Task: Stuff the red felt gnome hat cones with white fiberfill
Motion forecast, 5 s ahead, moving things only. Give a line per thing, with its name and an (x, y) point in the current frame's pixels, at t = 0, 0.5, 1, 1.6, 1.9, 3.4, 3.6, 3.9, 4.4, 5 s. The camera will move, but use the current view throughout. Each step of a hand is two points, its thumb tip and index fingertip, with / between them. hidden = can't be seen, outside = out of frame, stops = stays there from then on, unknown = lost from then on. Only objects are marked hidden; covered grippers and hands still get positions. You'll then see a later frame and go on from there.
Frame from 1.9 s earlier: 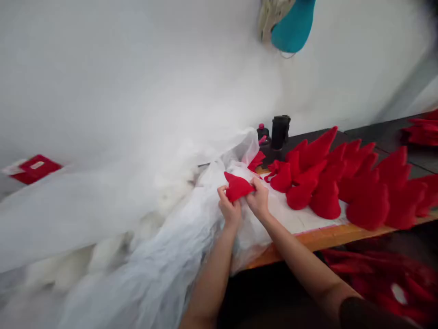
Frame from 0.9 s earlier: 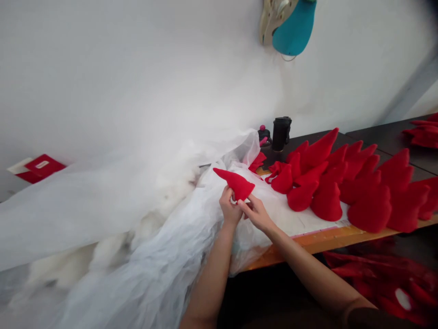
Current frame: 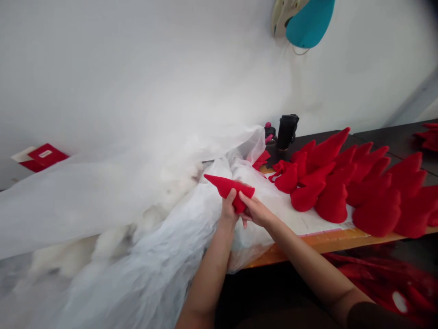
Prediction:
red felt hat cone: (231, 190) (236, 198) (238, 198) (240, 199) (244, 198) (243, 196) (242, 193) (233, 191) (246, 186) (256, 182)
left hand: (232, 188)/(239, 185) (228, 186)/(236, 192) (240, 187)/(244, 194) (241, 192)/(243, 197) (243, 192)/(242, 186) (245, 196)/(247, 193) (239, 190)/(246, 185) (226, 179)/(236, 181) unknown
right hand: (239, 191)/(232, 202) (238, 217)/(236, 215) (235, 215)/(235, 211) (240, 205)/(240, 220) (233, 219)/(234, 203) (245, 209)/(233, 201) (239, 209)/(233, 199) (246, 210)/(246, 204) (259, 192)/(260, 192) (263, 191)/(267, 191)

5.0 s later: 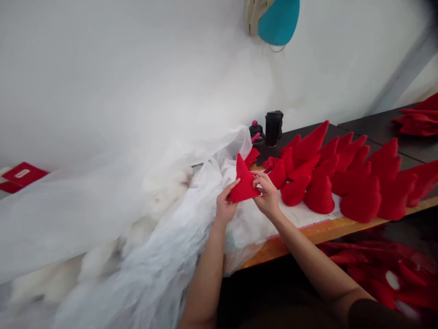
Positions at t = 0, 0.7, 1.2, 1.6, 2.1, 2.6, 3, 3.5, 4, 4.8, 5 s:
red felt hat cone: (243, 183) (242, 179) (241, 187) (238, 186) (253, 191) (248, 183) (247, 180) (249, 180) (248, 183) (246, 193) (248, 192)
left hand: (244, 198)/(239, 182) (244, 197)/(235, 188) (235, 199)/(229, 202) (234, 201)/(229, 204) (241, 199)/(237, 205) (251, 199)/(246, 187) (238, 190)/(241, 182) (244, 191)/(239, 184) (242, 191)/(246, 190) (259, 207)/(253, 195) (240, 196)/(260, 208)
right hand: (251, 190)/(254, 190) (253, 190)/(256, 189) (252, 194)/(253, 192) (249, 194)/(249, 189) (250, 179)/(248, 170) (252, 173)/(253, 170) (241, 181)/(246, 172) (241, 179)/(249, 174) (249, 173)/(248, 177) (237, 183)/(244, 181) (247, 179)/(245, 176)

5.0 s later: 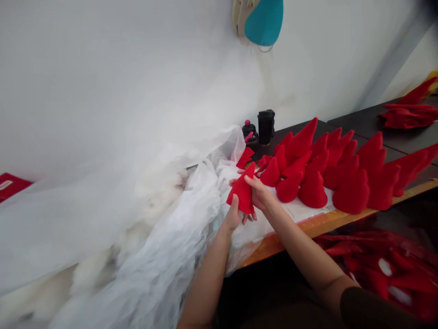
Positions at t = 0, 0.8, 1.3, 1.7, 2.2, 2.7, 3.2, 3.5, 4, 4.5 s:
red felt hat cone: (243, 191) (250, 182) (256, 175) (270, 155) (267, 159) (247, 173) (278, 148) (301, 156) stops
left hand: (236, 196)/(256, 207) (244, 192)/(232, 188) (235, 187)/(242, 187) (240, 188)/(244, 189) (242, 189)/(245, 190) (241, 188)/(243, 189) (242, 189)/(243, 189) (244, 189)/(244, 189) (268, 216)/(270, 208) (235, 190)/(212, 181)
right hand: (241, 178)/(240, 175) (256, 169)/(255, 172) (257, 165)/(257, 164) (263, 150)/(269, 145) (283, 149)/(293, 142) (242, 176)/(237, 166) (272, 143)/(278, 134) (307, 138)/(332, 126) (253, 166)/(247, 165) (242, 174)/(241, 174)

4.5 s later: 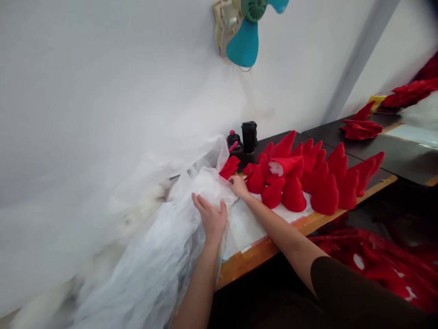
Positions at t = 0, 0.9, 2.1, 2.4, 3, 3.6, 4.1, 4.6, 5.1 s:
red felt hat cone: (231, 182) (205, 197) (224, 198) (217, 202) (218, 202) (212, 206) (211, 207) (216, 203) (209, 213)
left hand: (222, 200)/(199, 191) (208, 194)/(211, 193) (228, 205)/(221, 196) (215, 204)/(210, 197) (218, 196)/(212, 195) (204, 193)/(203, 200) (205, 195)/(206, 204) (183, 201)/(176, 196) (163, 241)/(166, 238)
right hand: (229, 183)/(228, 183) (217, 196)/(211, 187) (223, 198)/(222, 192) (222, 203)/(222, 201) (225, 202)/(222, 199) (218, 213)/(216, 213) (217, 211)/(215, 215) (218, 211)/(224, 213) (214, 213)/(208, 214)

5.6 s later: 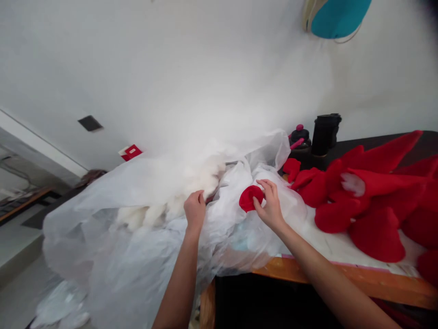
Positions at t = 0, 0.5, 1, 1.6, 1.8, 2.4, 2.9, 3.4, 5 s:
red felt hat cone: (250, 198) (247, 209) (250, 209) (255, 201) (255, 197) (263, 199) (258, 195) (258, 197) (258, 204)
tuft of white fiberfill: (202, 190) (223, 200) (247, 198) (263, 204) (258, 202) hidden hidden hidden hidden
left hand: (203, 195)/(206, 193) (224, 198)/(227, 194) (248, 206)/(245, 196) (258, 206)/(256, 198) (256, 198)/(254, 196) (266, 208)/(261, 214) (255, 200)/(260, 198) (259, 206)/(260, 197) (254, 195)/(261, 191)
right hand: (256, 198)/(256, 183) (254, 202)/(244, 200) (250, 198)/(251, 200) (258, 203)/(261, 194) (258, 200)/(260, 192) (265, 197)/(270, 200) (261, 198)/(261, 191) (262, 199)/(260, 191) (254, 202)/(260, 207)

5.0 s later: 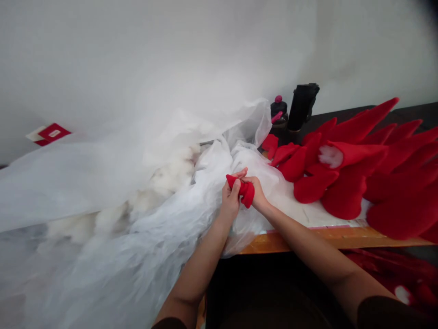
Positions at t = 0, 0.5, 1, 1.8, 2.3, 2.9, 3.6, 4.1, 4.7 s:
red felt hat cone: (242, 188) (241, 192) (243, 188) (236, 185) (232, 180) (227, 192) (228, 193) (229, 198) (229, 185)
left hand: (237, 180)/(244, 173) (229, 176)/(238, 171) (241, 182)/(246, 173) (216, 173)/(221, 174) (209, 174)/(213, 173) (212, 174)/(220, 183) (205, 175)/(220, 174) (220, 174)/(225, 173) (207, 170)/(216, 173)
right hand: (236, 186)/(242, 191) (235, 186)/(241, 187) (236, 185)/(241, 190) (239, 185)/(243, 182) (243, 176)/(245, 184) (220, 206)/(223, 200) (220, 214)/(212, 184) (221, 214)/(232, 215) (234, 186)/(229, 182)

